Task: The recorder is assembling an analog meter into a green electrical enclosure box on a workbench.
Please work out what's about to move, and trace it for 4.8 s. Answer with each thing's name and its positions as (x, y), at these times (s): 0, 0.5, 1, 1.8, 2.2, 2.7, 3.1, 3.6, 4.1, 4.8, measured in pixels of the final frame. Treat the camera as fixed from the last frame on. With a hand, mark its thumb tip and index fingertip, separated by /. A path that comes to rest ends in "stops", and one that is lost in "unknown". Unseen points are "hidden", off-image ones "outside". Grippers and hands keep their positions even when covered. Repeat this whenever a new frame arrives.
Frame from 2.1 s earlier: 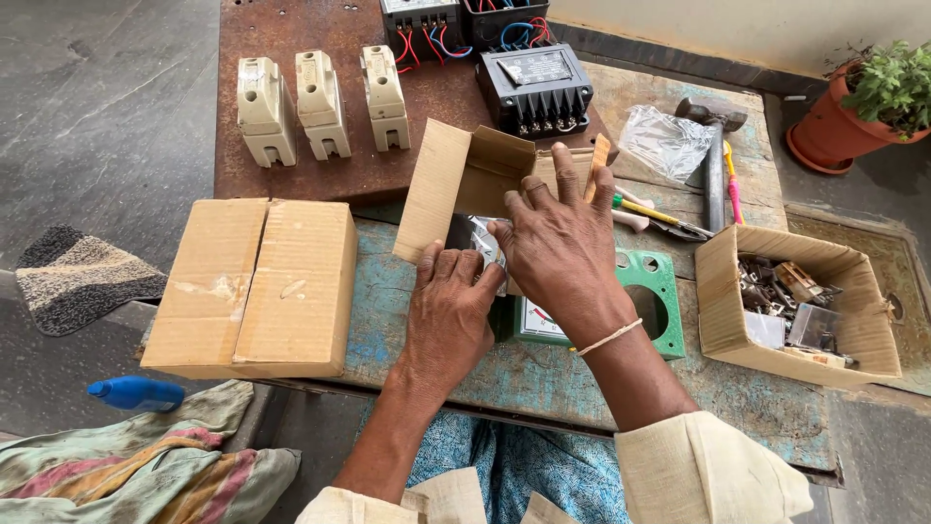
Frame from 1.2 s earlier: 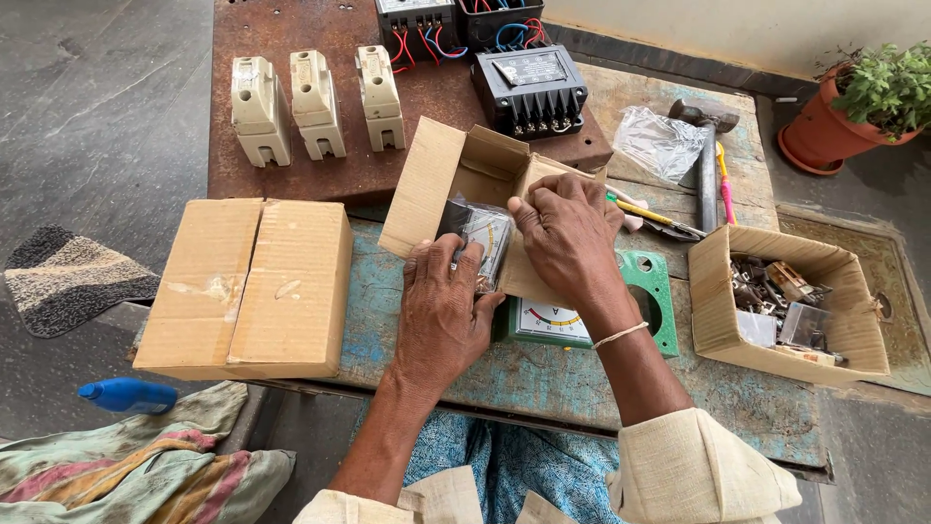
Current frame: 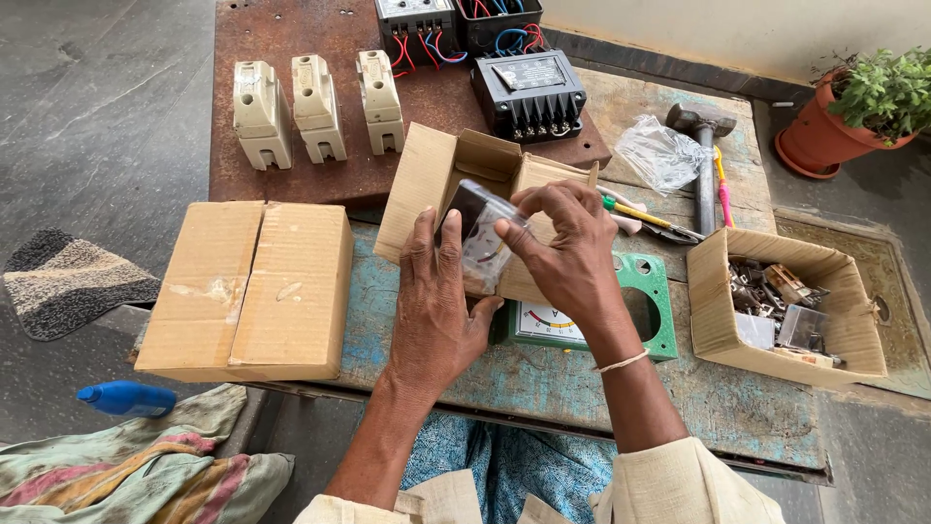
small open cardboard box: (477, 204) (462, 210) (454, 114) (445, 138) stops
black and white analog voltmeter: (483, 233) (630, 202) (627, 219) (533, 247) (538, 281) (522, 279) (528, 259) (535, 260) (550, 268) (567, 265)
clear plastic bag: (483, 240) (633, 194) (630, 208) (536, 247) (541, 281) (529, 262) (521, 246) (523, 246) (531, 246) (507, 237)
left hand: (504, 304)/(451, 216) (468, 296)/(478, 279) (471, 199)/(485, 174) (510, 244)/(511, 226) (511, 237)/(533, 241) (471, 221)/(481, 238) (493, 222)/(507, 216) (463, 201)/(471, 206) (493, 218)/(489, 218) (465, 226)/(462, 226)
right hand: (497, 230)/(516, 224) (685, 175)/(654, 154) (676, 201)/(648, 172) (599, 230)/(580, 206) (587, 232)/(583, 220) (611, 224)/(571, 217) (588, 233)/(559, 230) (617, 238)/(552, 221) (581, 250)/(557, 235) (619, 246)/(599, 239)

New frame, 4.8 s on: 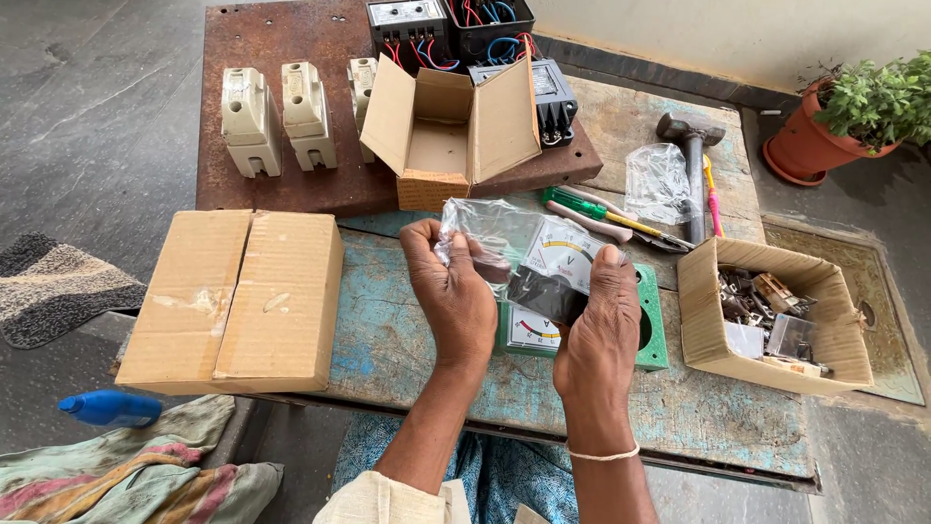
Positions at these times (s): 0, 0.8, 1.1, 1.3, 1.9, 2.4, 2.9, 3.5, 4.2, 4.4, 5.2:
clear plastic bag: (502, 245) (456, 249) (465, 254) stops
left hand: (460, 233)/(456, 232) (508, 265)/(497, 226) (560, 339)/(581, 237) (564, 323)/(570, 215) (515, 307)/(562, 221) (535, 318)/(578, 228) (534, 317)/(576, 227) (528, 315)/(568, 223) stops
right hand: (614, 254)/(594, 246) (613, 259)/(607, 241) (576, 261)/(570, 244) (615, 254)/(581, 233) (594, 239)/(577, 245) (604, 237)/(596, 241) (580, 251)/(581, 250) (576, 253)/(583, 249) (578, 248)/(579, 248) (593, 233)/(579, 249) (572, 252)/(576, 253)

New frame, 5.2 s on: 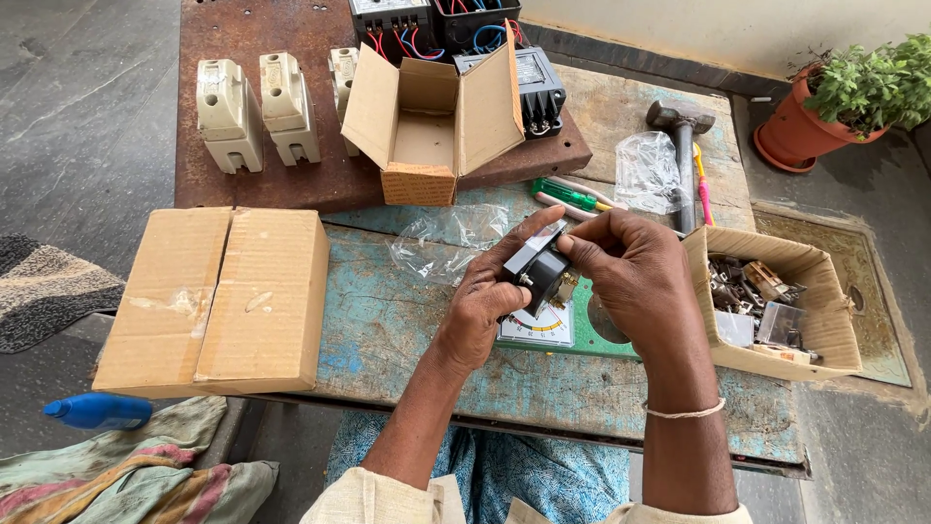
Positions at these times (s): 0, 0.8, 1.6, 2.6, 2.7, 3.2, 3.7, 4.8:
black and white analog voltmeter: (540, 269) (542, 268) (505, 248) (509, 252) (507, 247) stops
left hand: (517, 309)/(556, 214) (519, 307)/(557, 213) (467, 224)/(509, 207) (472, 222)/(518, 209) (474, 222)/(522, 212) (467, 221)/(513, 209) (468, 222)/(510, 207) (465, 219)/(504, 207)
right hand: (563, 241)/(567, 241) (575, 237)/(578, 237) (538, 272)/(548, 265) (560, 281)/(584, 259) (532, 288)/(560, 256) (553, 280)/(572, 256) (532, 286)/(546, 263) (561, 269)/(559, 257)

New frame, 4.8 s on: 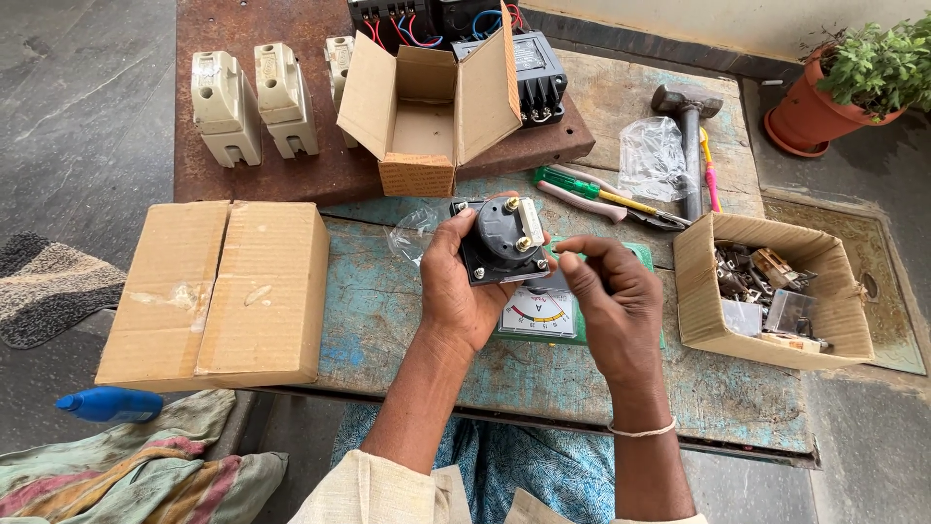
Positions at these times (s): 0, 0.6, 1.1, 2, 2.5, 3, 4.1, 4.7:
left hand: (464, 212)/(504, 198) (486, 224)/(502, 188) (482, 221)/(507, 189) stops
right hand: (563, 260)/(561, 248) (514, 273)/(532, 274) (514, 281)/(542, 277) (507, 273)/(555, 276) (525, 274)/(563, 274) (524, 272)/(559, 270) (511, 269)/(526, 265) (666, 220)/(645, 236)

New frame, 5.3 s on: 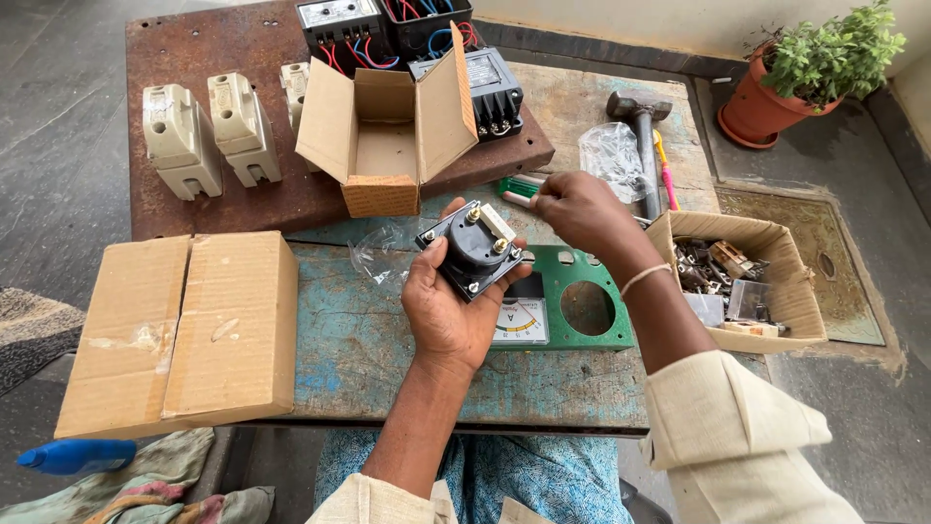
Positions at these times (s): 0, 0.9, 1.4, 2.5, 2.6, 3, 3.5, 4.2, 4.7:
black and white analog voltmeter: (471, 249) (479, 249) (500, 244) (487, 246) (487, 247) (497, 252) (494, 269) stops
left hand: (440, 238)/(465, 198) (449, 242)/(470, 199) (499, 259)/(469, 193) (452, 271)/(459, 192) (452, 271)/(460, 197) (502, 283)/(465, 193) (508, 319)/(466, 229) (503, 319)/(471, 235) (507, 323)/(472, 236)
right hand: (533, 201)/(538, 206) (535, 215)/(528, 219) (535, 218)/(519, 208) (500, 285)/(516, 291) (500, 285)/(518, 290) (526, 284)/(535, 279) (520, 294)/(535, 290) (528, 296)/(536, 290) (524, 294)/(535, 282)

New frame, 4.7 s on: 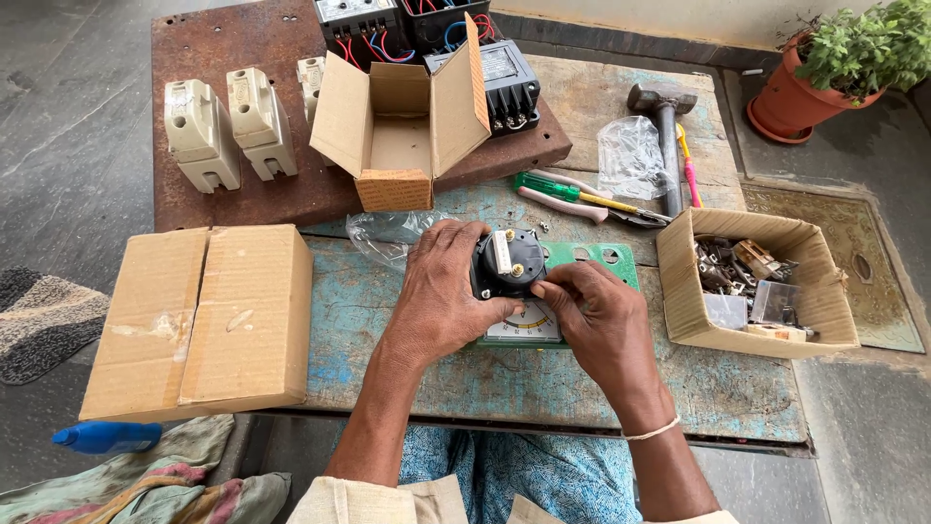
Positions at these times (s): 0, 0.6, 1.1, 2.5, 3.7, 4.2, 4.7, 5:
right hand: (537, 290)/(548, 278) (548, 297)/(571, 256) (562, 291)/(583, 260) (535, 292)/(546, 276) (573, 197)/(572, 191) (549, 297)/(552, 276) (548, 295)/(550, 281) (545, 291)/(552, 286)

